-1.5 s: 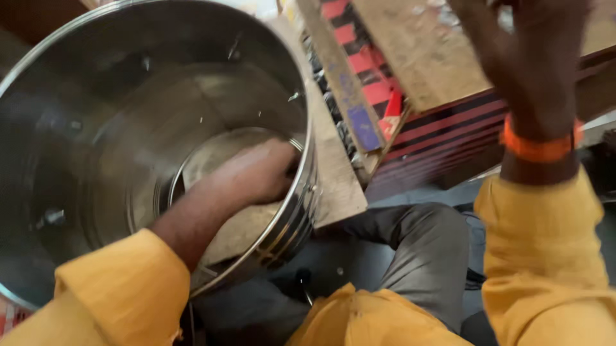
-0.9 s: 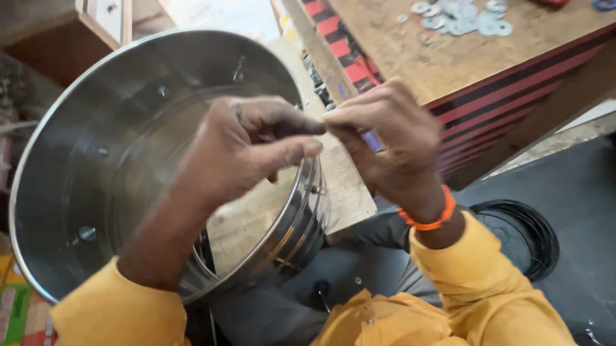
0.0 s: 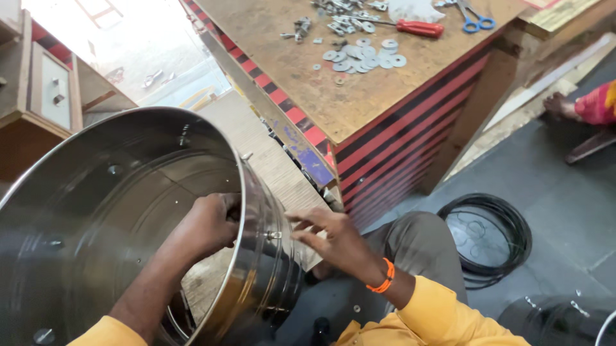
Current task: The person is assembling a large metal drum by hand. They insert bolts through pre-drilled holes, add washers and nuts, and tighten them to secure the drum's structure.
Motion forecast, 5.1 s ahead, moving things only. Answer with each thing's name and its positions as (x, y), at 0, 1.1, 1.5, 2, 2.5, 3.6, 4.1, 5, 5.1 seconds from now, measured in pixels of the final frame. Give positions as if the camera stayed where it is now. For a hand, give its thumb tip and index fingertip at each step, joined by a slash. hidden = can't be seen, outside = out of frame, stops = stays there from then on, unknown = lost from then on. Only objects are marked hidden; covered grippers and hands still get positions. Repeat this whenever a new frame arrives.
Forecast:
large steel drum shell: (144, 240) (141, 233) (143, 191) (147, 191) (142, 205) (136, 229) (136, 248) (129, 249) (128, 251)
left hand: (246, 231)/(249, 217) (254, 250)/(259, 224) (248, 224)/(252, 203) (243, 213)/(255, 205) (258, 240)/(263, 223) (258, 242)/(260, 224) (260, 245)/(259, 235) (254, 241)/(254, 232) (254, 241)/(255, 234)
right hand: (296, 236)/(288, 215) (279, 253)/(276, 243) (275, 240)/(275, 232) (271, 243)/(271, 231) (272, 243)/(284, 234) (275, 245)/(273, 235) (280, 240)/(277, 234) (277, 245)/(274, 232) (277, 246)/(274, 233)

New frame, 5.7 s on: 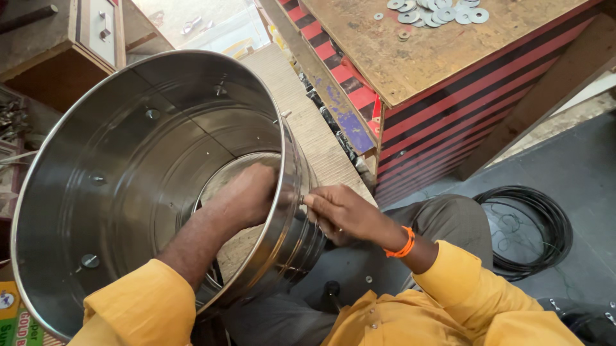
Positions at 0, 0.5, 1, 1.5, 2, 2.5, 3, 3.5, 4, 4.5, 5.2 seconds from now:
right hand: (307, 201)/(316, 215) (307, 209)/(314, 198) (308, 208)/(318, 194) (306, 205)/(321, 198) (305, 201)/(320, 207) (304, 202)/(320, 207) (302, 203)/(318, 209) stops

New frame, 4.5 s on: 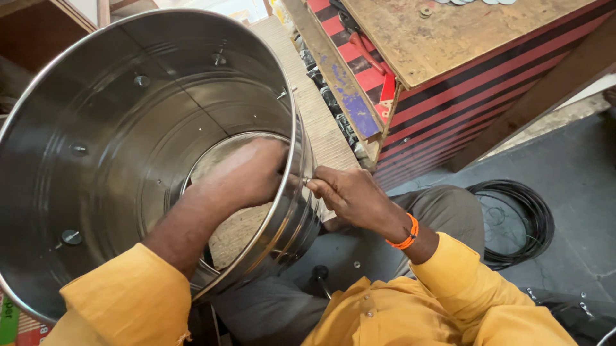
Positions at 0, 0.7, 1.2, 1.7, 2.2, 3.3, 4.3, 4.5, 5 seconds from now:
large steel drum shell: (156, 160) (153, 164) (149, 166) (148, 169) (146, 168) (143, 172) (140, 174) (138, 174) (147, 185)
left hand: (295, 184)/(287, 174) (289, 181)/(289, 174) (292, 181)/(289, 175) (291, 180)/(288, 174) (290, 178)/(286, 172) (290, 181)/(285, 174) (289, 185)/(284, 175) (295, 183)/(287, 172) (258, 176)/(254, 161)
right hand: (308, 183)/(322, 190) (310, 177)/(319, 192) (308, 181)/(318, 190) (310, 187)/(321, 181) (312, 189)/(321, 177) (312, 191)/(313, 179) (306, 187)/(318, 186) (307, 181)/(320, 196) (317, 192)/(314, 212)

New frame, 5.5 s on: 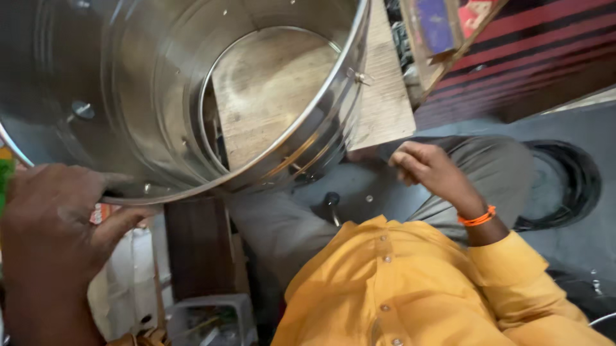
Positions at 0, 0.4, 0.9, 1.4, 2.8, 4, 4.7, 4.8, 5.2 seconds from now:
large steel drum shell: (183, 86) (194, 89) (209, 49) (205, 48) (208, 60) stops
chrome lug bolt: hidden hidden hidden hidden (392, 147) (340, 257) (324, 249) (322, 245) (320, 240)
left hand: (152, 219)/(118, 182) (260, 144)/(224, 124) (215, 177)/(195, 160) (242, 173)/(213, 152) (350, 186)/(341, 153) (329, 254)/(327, 242) (322, 250)/(319, 243) (319, 249)/(317, 243) (318, 246)/(317, 241)
right hand: (396, 158)/(392, 167) (405, 154)/(403, 157) outside outside (403, 151)/(412, 120) (363, 271)/(359, 257) (339, 258)/(340, 248) (335, 248)/(334, 242) (327, 241)/(323, 236)

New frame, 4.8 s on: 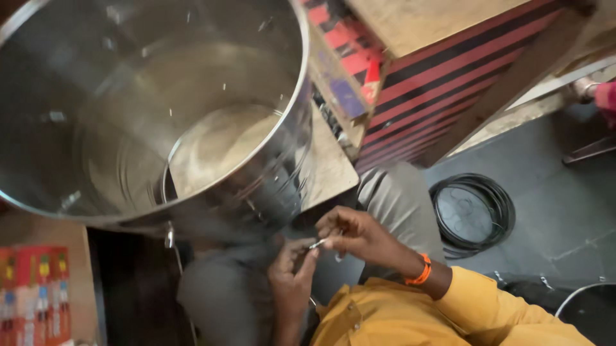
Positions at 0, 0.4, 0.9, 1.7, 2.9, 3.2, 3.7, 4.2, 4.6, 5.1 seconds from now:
chrome lug bolt: (317, 244) (315, 243) (332, 225) (346, 235) (329, 228) (333, 214) (354, 224) (342, 239) (349, 239) (340, 241)
left hand: (314, 251)/(312, 245) (314, 250)/(312, 245) (334, 229)/(326, 221) (347, 238)/(341, 230) (327, 230)/(332, 239) (324, 219)/(332, 228) (343, 223)/(349, 235) (337, 238)/(343, 250) (334, 239)/(340, 251) (330, 242)/(336, 253)
right hand: (328, 244)/(327, 240) (321, 241)/(317, 238) (341, 221)/(345, 220) (354, 230)/(355, 229) (335, 228)/(336, 224) (338, 216)/(336, 206) (359, 229)/(357, 219) (355, 246)/(355, 238) (359, 249)/(358, 238) (358, 247)/(361, 246)

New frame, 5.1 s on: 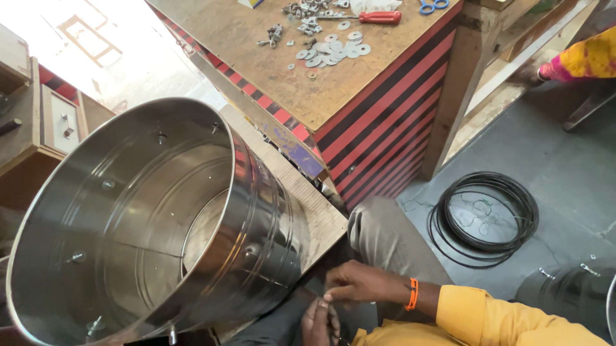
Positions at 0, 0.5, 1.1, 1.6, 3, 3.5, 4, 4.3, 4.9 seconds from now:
chrome lug bolt: (323, 298) (326, 298) (344, 248) (345, 258) (345, 253) (349, 246) (332, 249) (338, 247) (340, 245)
left hand: (322, 301)/(333, 308) (319, 298)/(331, 309) (303, 258)/(310, 262) (308, 108)/(304, 103) (285, 97)/(279, 88) (328, 248)/(328, 249) (318, 248)/(317, 249) (327, 248)/(330, 246) (326, 249)/(327, 243)
right hand: (329, 302)/(333, 299) (329, 297)/(332, 294) (346, 251)/(344, 249) (349, 263)/(346, 257) (350, 257)/(344, 251) (356, 250)/(351, 248) (350, 243)/(347, 239) (354, 242)/(352, 236) (356, 240)/(350, 234)

